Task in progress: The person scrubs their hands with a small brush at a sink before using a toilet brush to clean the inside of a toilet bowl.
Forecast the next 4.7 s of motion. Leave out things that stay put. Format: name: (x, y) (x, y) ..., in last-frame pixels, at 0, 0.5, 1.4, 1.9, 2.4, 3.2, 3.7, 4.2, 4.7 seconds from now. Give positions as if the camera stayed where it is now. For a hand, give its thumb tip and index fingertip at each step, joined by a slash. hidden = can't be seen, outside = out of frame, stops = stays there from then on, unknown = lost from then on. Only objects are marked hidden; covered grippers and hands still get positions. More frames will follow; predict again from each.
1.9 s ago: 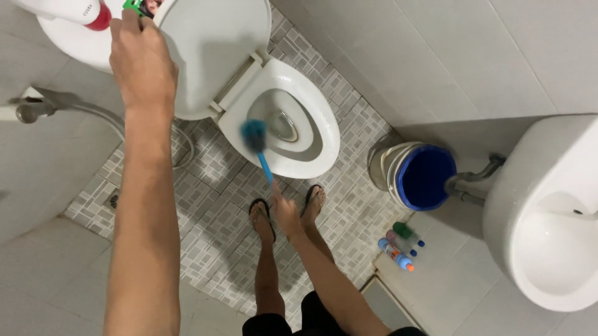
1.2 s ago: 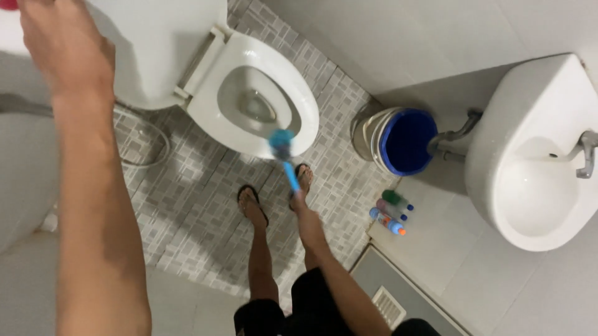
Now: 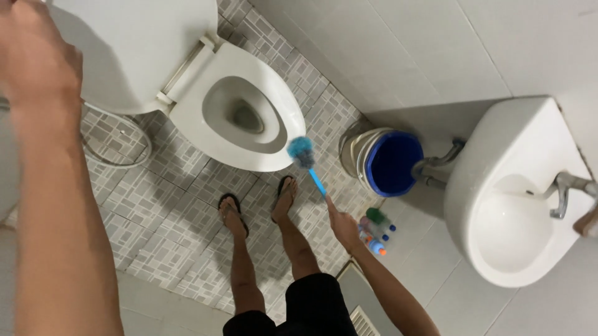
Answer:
blue toilet brush: (318, 183) (297, 130) (222, 143) (249, 134) (230, 104) (315, 160) (345, 177) (300, 146) (206, 113)
white toilet seat: (239, 109) (239, 109) (239, 109) (239, 109) (239, 109) (239, 109) (257, 107) (224, 74) (153, 35)
left hand: (45, 51)/(41, 28) (44, 73)/(57, 71) (22, 35)/(29, 16) (35, 47)/(31, 5) (32, 30)/(29, 33) (283, 168)/(276, 153) (292, 172)/(290, 144) (214, 127)/(213, 118) (61, 26)/(79, 21)
right hand: (333, 211)/(328, 192) (328, 157)/(319, 150) (248, 169)/(239, 150) (261, 160)/(260, 141) (241, 138)/(239, 118) (332, 184)/(325, 170) (347, 198)/(348, 186) (310, 182)/(309, 163) (228, 161)/(225, 136)

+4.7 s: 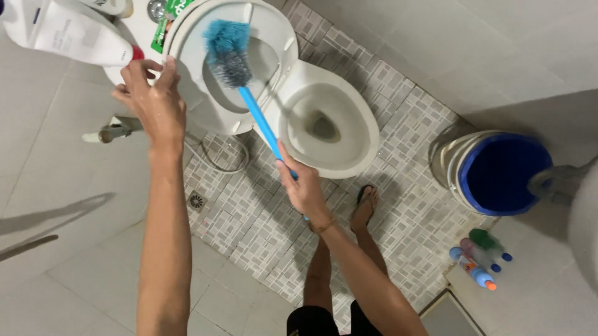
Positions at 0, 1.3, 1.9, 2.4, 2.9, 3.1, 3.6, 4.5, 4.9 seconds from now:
blue toilet brush: (262, 123) (238, 95) (207, 139) (220, 134) (264, 115) (284, 94) (285, 133) (284, 169) (282, 171)
left hand: (169, 71)/(177, 66) (163, 91)/(168, 62) (164, 90)/(171, 71) (163, 90)/(170, 63) (168, 81)/(172, 67) (174, 80)/(170, 63) (167, 83)/(166, 93) (163, 62)/(161, 88) (168, 68)/(167, 83)
right hand: (279, 164)/(278, 143) (270, 148)/(261, 125) (222, 181)/(222, 157) (224, 167)/(230, 145) (265, 132)/(267, 119) (282, 109)/(289, 96) (285, 148)/(285, 148) (301, 200)/(291, 179) (292, 197)/(292, 177)

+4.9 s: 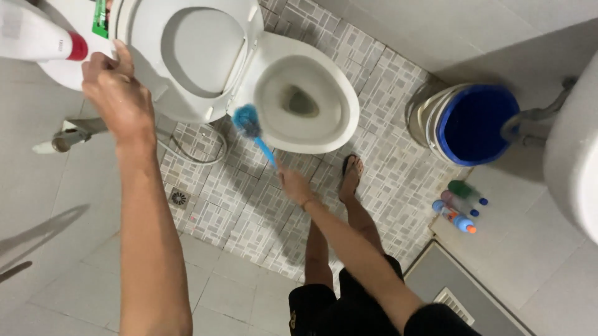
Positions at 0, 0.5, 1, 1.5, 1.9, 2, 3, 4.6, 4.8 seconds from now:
blue toilet brush: (266, 152) (204, 181) (203, 135) (252, 154) (287, 73) (291, 75) (344, 94) (291, 170) (270, 144)
white toilet seat: (196, 50) (198, 47) (205, 53) (194, 53) (196, 54) (201, 54) (199, 49) (207, 79) (207, 79)
left hand: (118, 51)/(121, 69) (111, 59)/(119, 75) (119, 42)/(120, 76) (121, 66)/(118, 87) (116, 69)/(125, 51) (118, 62)/(126, 57) (128, 83)/(120, 46) (292, 277)/(285, 267) (309, 289)/(302, 280)
right hand: (281, 177)/(277, 157) (219, 213)/(218, 189) (222, 182)/(221, 155) (260, 179)/(259, 161) (299, 108)/(294, 85) (304, 105)/(297, 83) (365, 134)/(353, 104) (317, 188)/(309, 174) (297, 169)/(281, 151)

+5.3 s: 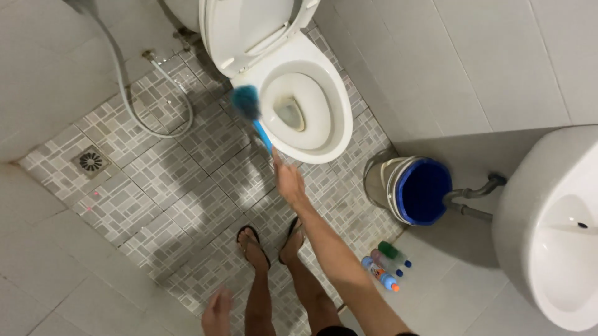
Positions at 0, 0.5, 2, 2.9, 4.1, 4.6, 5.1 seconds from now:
blue toilet brush: (263, 136) (323, 170) (349, 144) (305, 141) (315, 139) (340, 89) (325, 142)
white toilet seat: (257, 19) (257, 19) (257, 19) (260, 1) outside outside outside
left hand: (223, 290)/(223, 286) (317, 184)/(314, 187) (342, 151)/(338, 145) outside outside outside outside
right hand: (283, 171)/(274, 145) (329, 200)/(327, 189) (367, 160)/(364, 160) (322, 152)/(315, 150) (328, 152)/(322, 148) (351, 108)/(346, 93) (338, 155)/(332, 153)

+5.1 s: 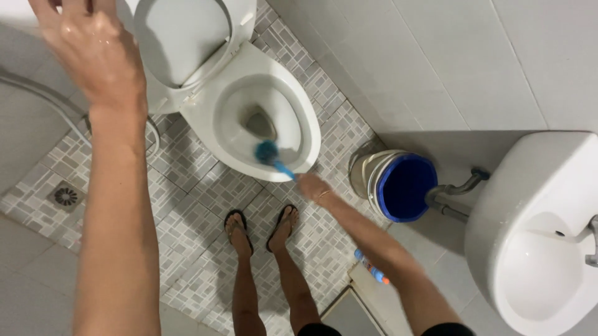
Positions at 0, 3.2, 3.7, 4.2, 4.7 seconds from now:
blue toilet brush: (285, 170) (278, 171) (242, 160) (252, 148) (291, 162)
white toilet seat: (183, 39) hidden (175, 60) (177, 52) (174, 55)
right hand: (299, 183)/(295, 179) (290, 183)/(287, 178) (251, 176)/(250, 167) (267, 168)/(262, 154) (290, 185)/(294, 174)

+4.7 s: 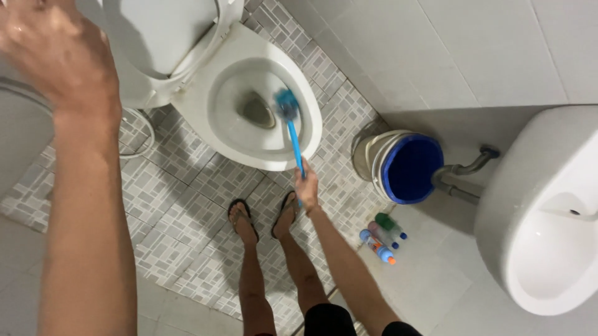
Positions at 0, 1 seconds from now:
blue toilet brush: (295, 145) (305, 162)
left hand: (36, 33)/outside (38, 20)/outside
right hand: (295, 169)/(299, 157) (307, 184)/(312, 174)

